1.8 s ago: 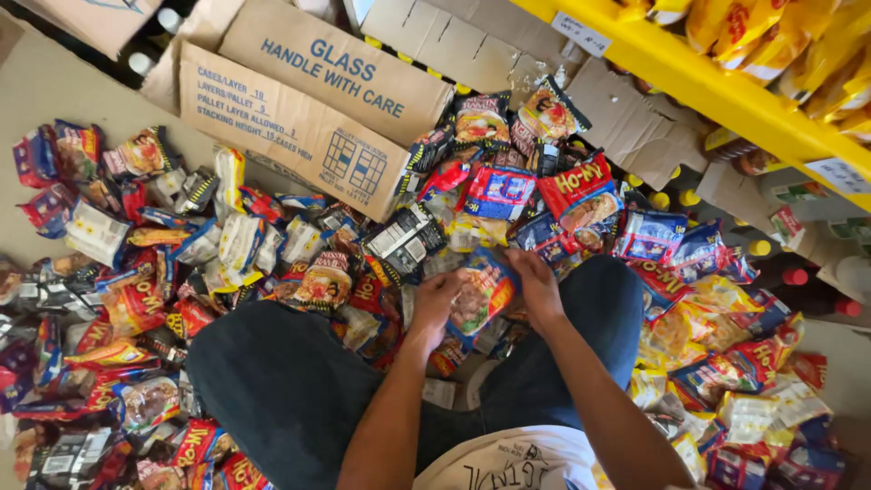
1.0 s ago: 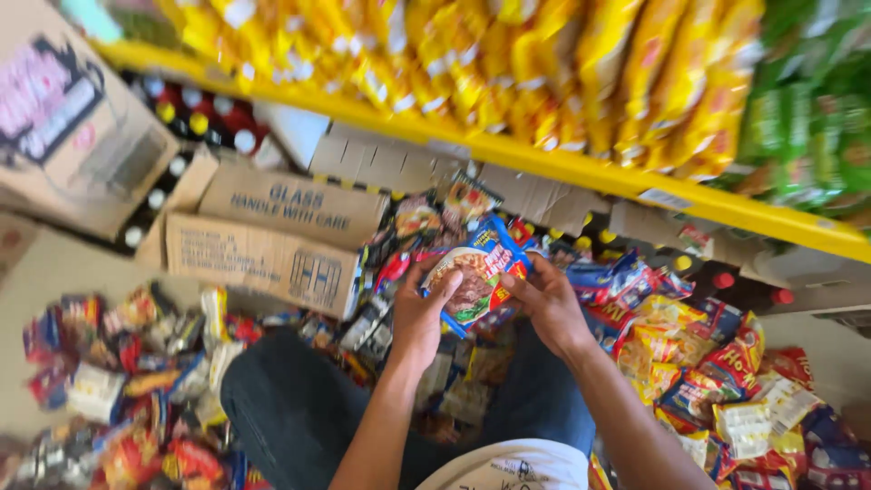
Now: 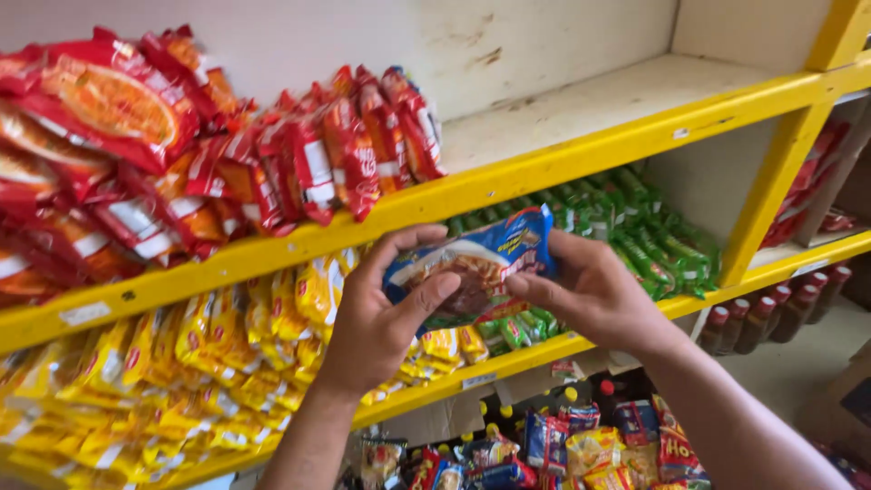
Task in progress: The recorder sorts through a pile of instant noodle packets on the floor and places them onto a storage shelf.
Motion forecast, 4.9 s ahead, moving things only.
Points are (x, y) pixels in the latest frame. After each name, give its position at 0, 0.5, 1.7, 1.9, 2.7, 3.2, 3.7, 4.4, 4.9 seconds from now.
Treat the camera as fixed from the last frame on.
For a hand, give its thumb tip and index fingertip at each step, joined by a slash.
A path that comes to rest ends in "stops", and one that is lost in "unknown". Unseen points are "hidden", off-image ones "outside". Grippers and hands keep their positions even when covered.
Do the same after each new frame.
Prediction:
blue Payless noodle packet: (470, 269) outside (436, 105) (436, 104) (418, 126) stops
left hand: (450, 281)/(444, 240) (445, 10)/(425, 10) (423, 82)/(405, 99) (423, 79)/(403, 95) (416, 65)/(389, 95) (399, 78)/(385, 101) (279, 322)/(256, 307) outside outside
right hand: (514, 284)/(500, 257) (508, 39)/(522, 31) (430, 111)/(429, 104) (437, 103)/(431, 103) (448, 90)/(440, 79) (464, 82)/(452, 59) (466, 190)/(451, 183) outside outside

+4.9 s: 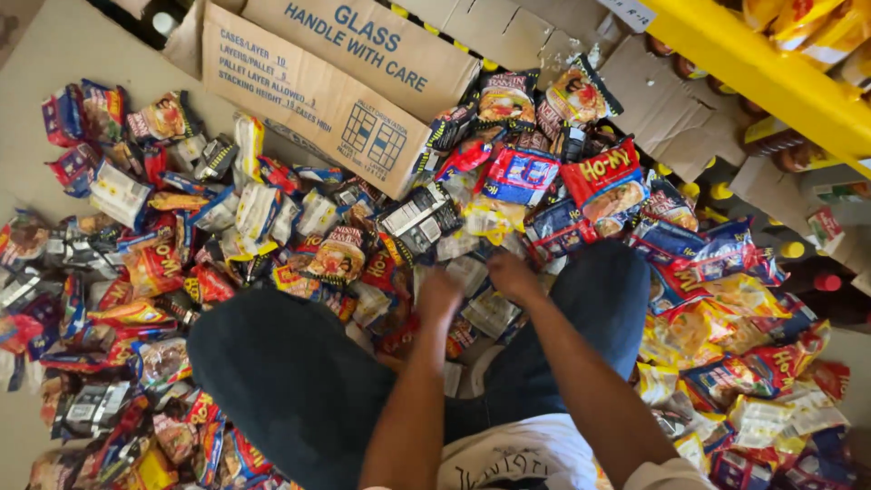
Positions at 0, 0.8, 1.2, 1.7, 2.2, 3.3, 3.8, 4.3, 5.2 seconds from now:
blue Payless noodle packet: hidden (468, 301) (475, 291) (497, 259) (616, 193) hidden outside outside outside
left hand: (454, 281)/(440, 280) (455, 284)/(464, 290) (467, 281)/(476, 281) (492, 254)/(496, 237) (637, 189)/(634, 146) unknown
right hand: (489, 273)/(491, 266) (484, 317)/(487, 305) (495, 280)/(501, 262) (524, 248)/(523, 234) (696, 189)/(704, 148) unknown

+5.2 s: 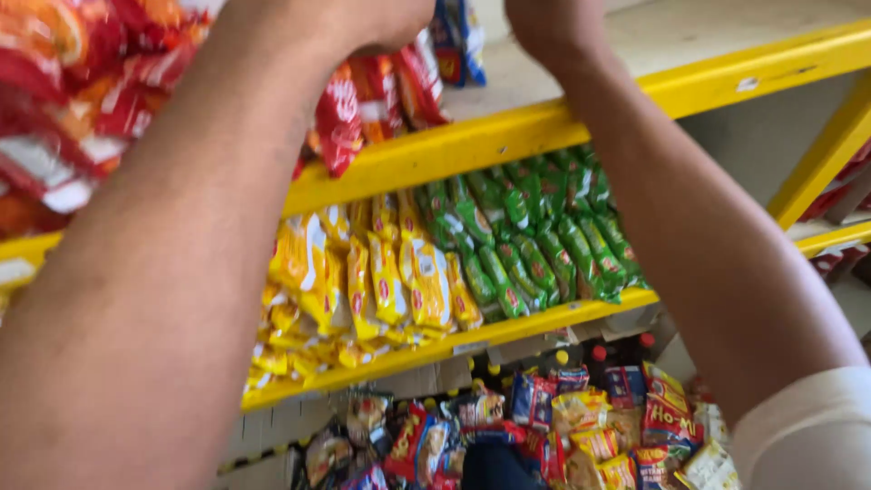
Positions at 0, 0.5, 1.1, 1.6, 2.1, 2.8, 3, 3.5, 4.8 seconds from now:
right hand: outside (447, 217)/(433, 225) outside outside outside outside outside outside outside

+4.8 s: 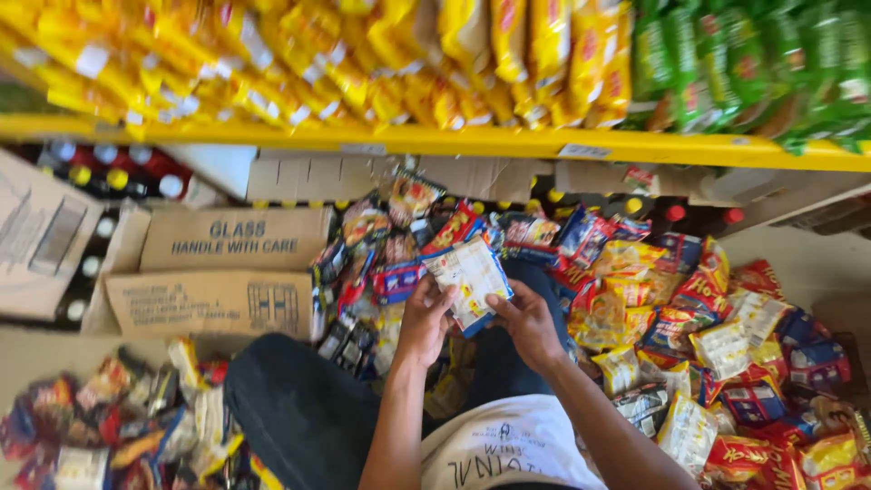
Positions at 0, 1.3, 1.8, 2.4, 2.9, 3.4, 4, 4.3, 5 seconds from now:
blue noodle packet with white back: (470, 283) outside outside outside outside stops
right hand: (492, 297)/(487, 283) outside outside outside outside outside (468, 224)/(462, 208) (421, 297)/(417, 290) (440, 357)/(440, 347)

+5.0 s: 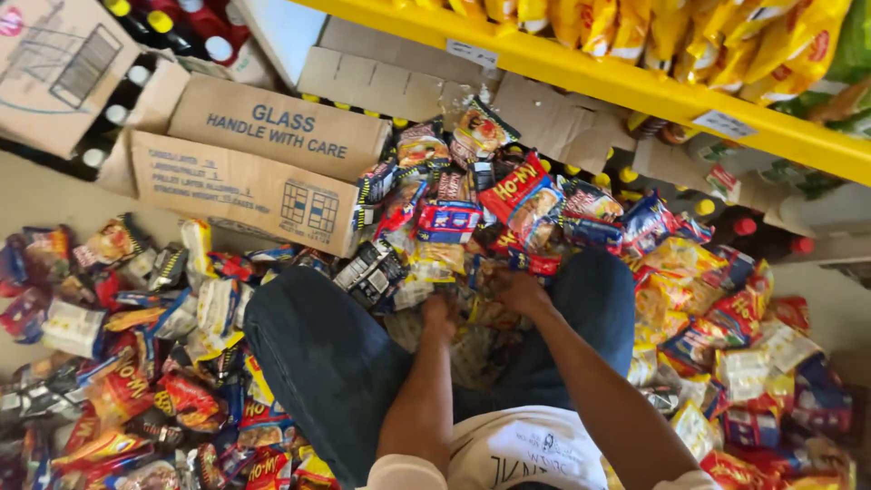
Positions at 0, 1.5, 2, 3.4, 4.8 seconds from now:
blue Payless noodle packet: hidden (495, 262) (525, 263) outside outside
left hand: (444, 290)/(449, 291) (473, 260)/(473, 252) (490, 240)/(497, 251) outside unknown
right hand: (494, 286)/(494, 277) (525, 235)/(521, 225) (550, 226)/(540, 236) outside unknown

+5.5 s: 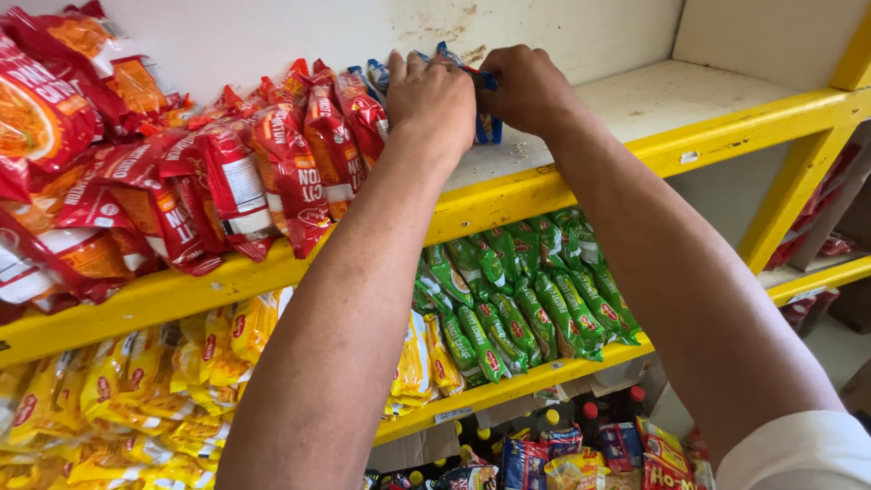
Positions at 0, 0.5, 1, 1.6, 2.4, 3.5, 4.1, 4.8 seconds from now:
left hand: (448, 108)/(449, 82) (457, 110)/(455, 93) (453, 218)/(454, 196) outside outside outside outside outside
right hand: (477, 91)/(482, 79) (493, 71)/(485, 63) unknown

